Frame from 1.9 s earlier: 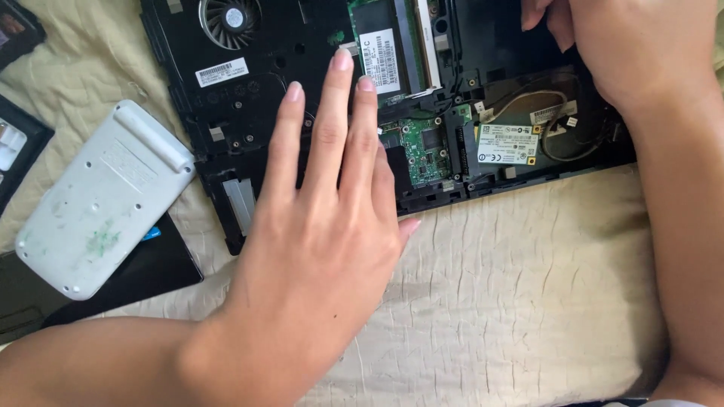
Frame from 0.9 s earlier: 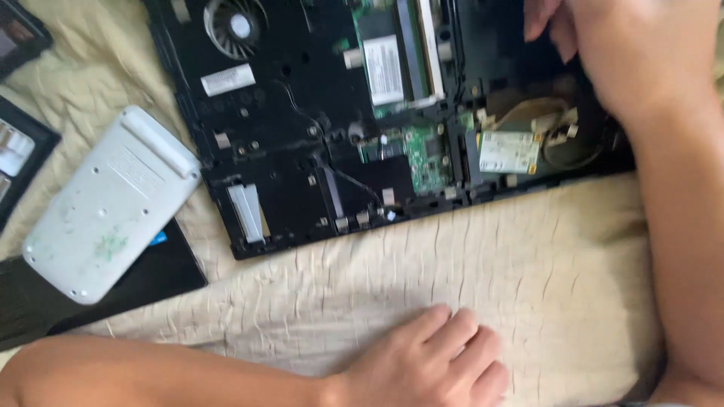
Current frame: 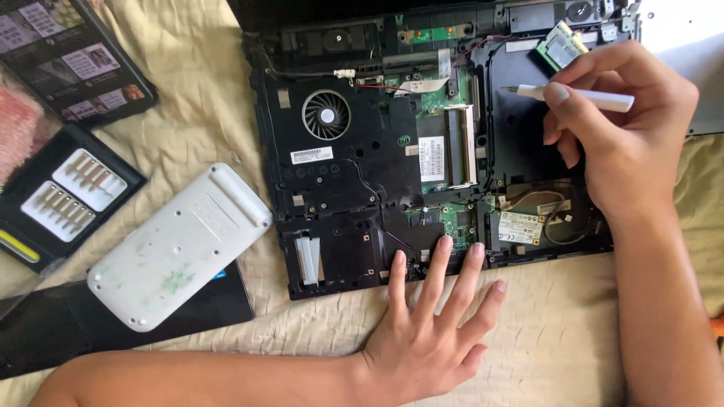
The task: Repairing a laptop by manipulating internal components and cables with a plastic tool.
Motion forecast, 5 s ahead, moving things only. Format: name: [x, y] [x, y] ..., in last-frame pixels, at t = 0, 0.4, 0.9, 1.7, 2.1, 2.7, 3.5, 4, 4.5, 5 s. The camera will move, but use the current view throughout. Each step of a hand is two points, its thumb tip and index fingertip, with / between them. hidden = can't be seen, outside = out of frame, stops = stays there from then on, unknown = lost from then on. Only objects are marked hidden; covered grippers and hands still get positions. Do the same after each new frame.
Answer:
white precision screwdriver: [577, 97] [576, 98] [586, 108] [624, 97] [621, 114] [516, 142] [356, 185] [336, 188] [318, 191] [315, 197]
left hand: [482, 343]/[504, 284] [480, 346]/[497, 285] [486, 344]/[500, 284] [483, 343]/[496, 286] [480, 345]/[495, 286] [484, 352]/[479, 276] [370, 293]/[359, 237] [372, 289]/[339, 229] stops
right hand: [548, 84]/[565, 89] [546, 79]/[559, 94] [560, 69]/[565, 113] [602, 78]/[593, 100] [583, 110]/[594, 91] unknown

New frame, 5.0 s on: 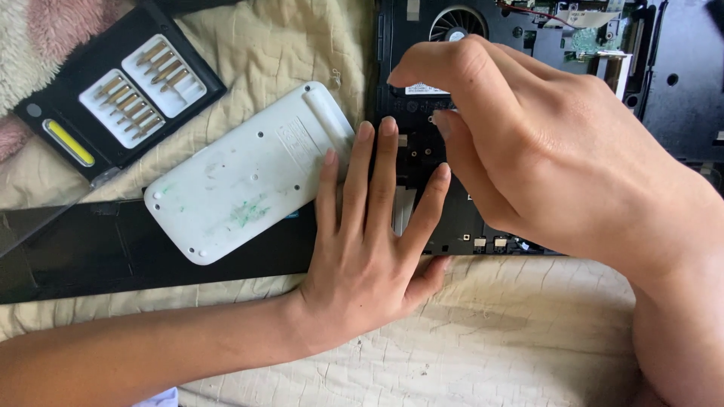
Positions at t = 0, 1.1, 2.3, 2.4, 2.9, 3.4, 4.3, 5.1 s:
right hand: [460, 107]/[424, 71] [450, 94]/[447, 90] [449, 123]/[432, 85] [456, 123]/[430, 85] [445, 114]/[429, 82] [440, 110]/[440, 92] [455, 105]/[445, 85] [458, 120]/[452, 99]

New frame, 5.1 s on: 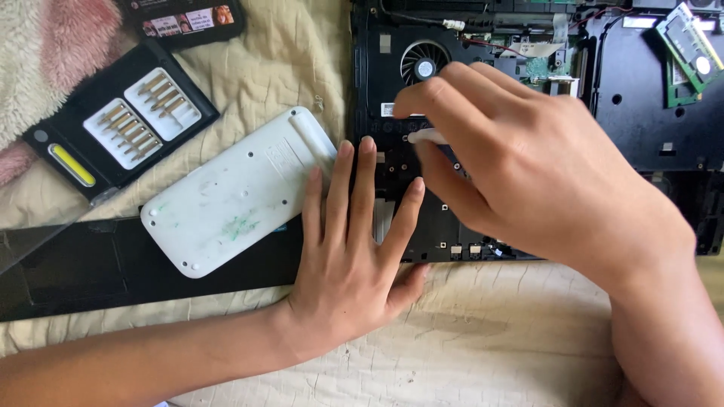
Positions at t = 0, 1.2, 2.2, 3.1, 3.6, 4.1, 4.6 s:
right hand: [425, 138]/[418, 120] [426, 136]/[443, 134] [430, 161]/[418, 132] [444, 197]/[385, 160] [452, 182]/[391, 166] [415, 164]/[416, 157] [414, 161]/[430, 159]

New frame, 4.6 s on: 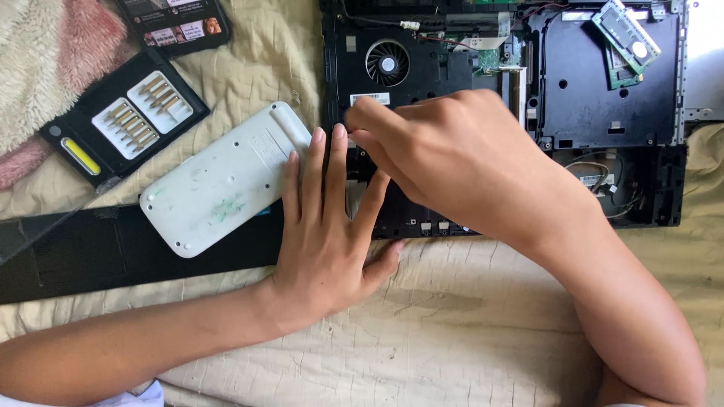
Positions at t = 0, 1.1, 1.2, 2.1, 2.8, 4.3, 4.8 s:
white precision screwdriver: hidden hidden [382, 142] hidden [390, 156] [387, 146] [394, 139]
left hand: [404, 239]/[388, 164] [405, 238]/[387, 162] [405, 239]/[387, 162] [403, 238]/[386, 165] [401, 237]/[381, 163] [386, 243]/[391, 168] [387, 241]/[393, 171]
right hand: [374, 138]/[386, 135] [387, 152]/[360, 131] [369, 144]/[381, 134] [377, 149]/[385, 145] [381, 153]/[374, 146] [384, 149]/[366, 123] [378, 146]/[386, 138]

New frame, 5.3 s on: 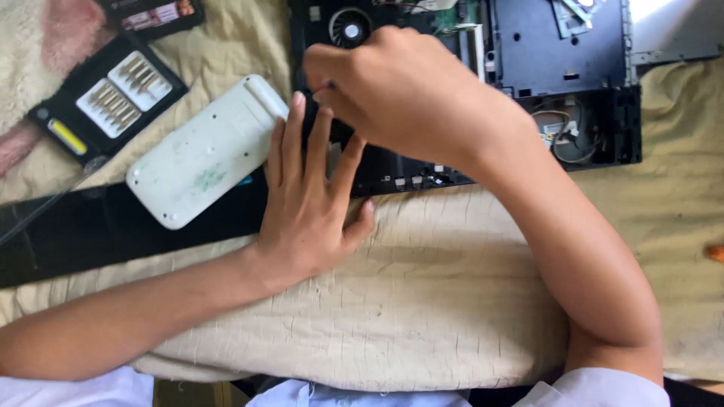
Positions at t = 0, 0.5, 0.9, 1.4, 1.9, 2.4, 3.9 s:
white precision screwdriver: [329, 88] [405, 87] [481, 85] [437, 88] [430, 93] [430, 91] [409, 91]
left hand: [371, 199]/[364, 130] [369, 199]/[366, 128] [372, 194]/[371, 124] [369, 194]/[390, 134] [369, 193]/[393, 140] [372, 196]/[390, 141] [373, 195]/[386, 139]
right hand: [329, 88]/[334, 84] [337, 80]/[335, 71] [435, 71]/[428, 69] [400, 84]/[402, 66] [402, 83]/[396, 68] [404, 80]/[395, 64] [393, 102]/[375, 74]

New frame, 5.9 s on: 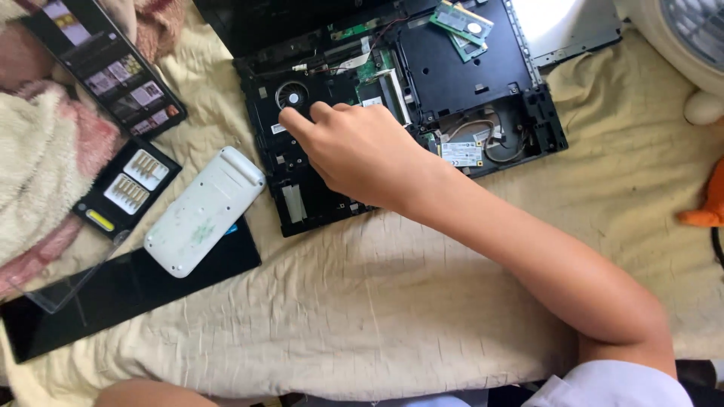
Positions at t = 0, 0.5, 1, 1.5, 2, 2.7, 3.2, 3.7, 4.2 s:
right hand: [323, 140]/[297, 124] [318, 117]/[311, 110] [311, 118]/[322, 109] [310, 122]/[315, 108] [324, 133]/[299, 119] [314, 126]/[298, 118] [312, 125]/[344, 125] [323, 131]/[298, 117] [322, 132]/[300, 117]

